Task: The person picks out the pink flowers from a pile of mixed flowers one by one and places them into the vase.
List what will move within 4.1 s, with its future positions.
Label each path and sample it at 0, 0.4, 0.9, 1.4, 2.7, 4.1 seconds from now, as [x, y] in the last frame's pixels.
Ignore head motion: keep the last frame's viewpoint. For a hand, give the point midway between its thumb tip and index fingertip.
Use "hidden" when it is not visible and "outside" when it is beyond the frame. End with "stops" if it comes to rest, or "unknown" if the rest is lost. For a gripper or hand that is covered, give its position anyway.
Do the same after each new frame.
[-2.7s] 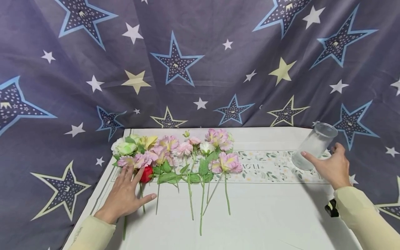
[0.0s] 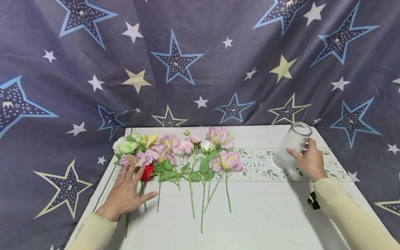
frosted glass vase: [291, 147] [281, 148] [273, 148] [267, 148] stops
right hand: [291, 142] [282, 143] [273, 144] [266, 145] [270, 148] [248, 173]

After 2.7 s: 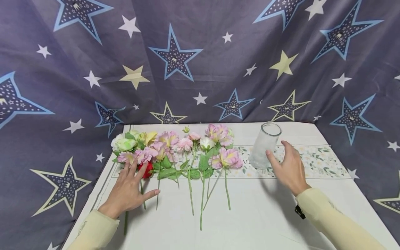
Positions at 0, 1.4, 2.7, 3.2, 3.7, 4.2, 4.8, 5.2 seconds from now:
pink and yellow flower: [127, 158] [127, 158] [133, 154] [138, 144] [146, 140] [158, 142] [172, 138] [180, 139]
right hand: [269, 145] [247, 171] [247, 172] [247, 173] [245, 176] [243, 178] [241, 177] [237, 177]

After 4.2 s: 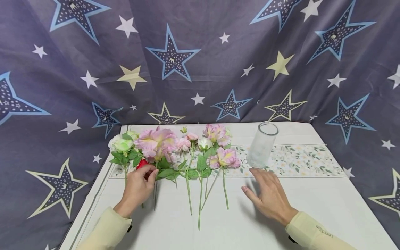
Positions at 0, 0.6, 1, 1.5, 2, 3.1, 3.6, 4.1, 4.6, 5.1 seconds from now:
pink and yellow flower: [156, 142] [170, 138] [178, 139] [192, 140] [204, 138] [216, 140] [220, 141] [221, 144] [231, 137] [244, 124]
left hand: [154, 171] [169, 169] [179, 169] [191, 170] [202, 167] [218, 169] [220, 170] [221, 171] [209, 170] [194, 167]
right hand: [241, 177] [239, 176] [235, 176] [232, 175] [230, 173] [220, 176] [218, 176] [219, 175] [225, 169] [235, 158]

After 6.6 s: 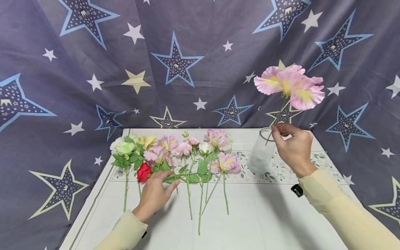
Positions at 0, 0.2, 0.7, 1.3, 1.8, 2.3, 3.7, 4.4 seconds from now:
pink and yellow flower: [289, 87] [292, 83] [294, 81] [282, 93] [280, 97] [269, 112] [267, 125] [267, 125]
right hand: [268, 127] [270, 123] [270, 118] [267, 127] [265, 132] [265, 134] [262, 146] [252, 162]

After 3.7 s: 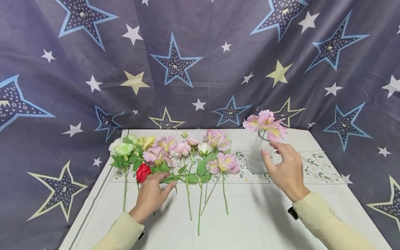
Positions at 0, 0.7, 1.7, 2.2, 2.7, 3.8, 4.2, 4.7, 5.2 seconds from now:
pink and yellow flower: [155, 155] [155, 155] [155, 155] [155, 155] [155, 154] [154, 151] [158, 143] [163, 139] [175, 140]
left hand: [169, 177] [169, 177] [156, 170] [155, 171] [153, 175] [150, 172] [157, 163] [167, 160] [179, 161]
right hand: [261, 146] [251, 162] [237, 178] [238, 178] [238, 180] [238, 179] [238, 179] stops

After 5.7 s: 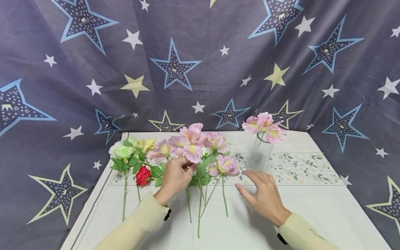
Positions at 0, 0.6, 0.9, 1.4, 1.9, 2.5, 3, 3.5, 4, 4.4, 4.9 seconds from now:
pink and yellow flower: [189, 143] [206, 144] [214, 146] [221, 149] [225, 153] [229, 153] [239, 147] [251, 136] [259, 127] [271, 115] [285, 99]
left hand: [192, 165] [203, 170] [211, 171] [213, 175] [217, 177] [220, 173] [209, 171] [192, 173] [180, 175] [175, 177] [172, 178]
right hand: [234, 177] [229, 176] [226, 175] [220, 177] [223, 179] [225, 179] [232, 173] [239, 164] [246, 154] [256, 142] [264, 126]

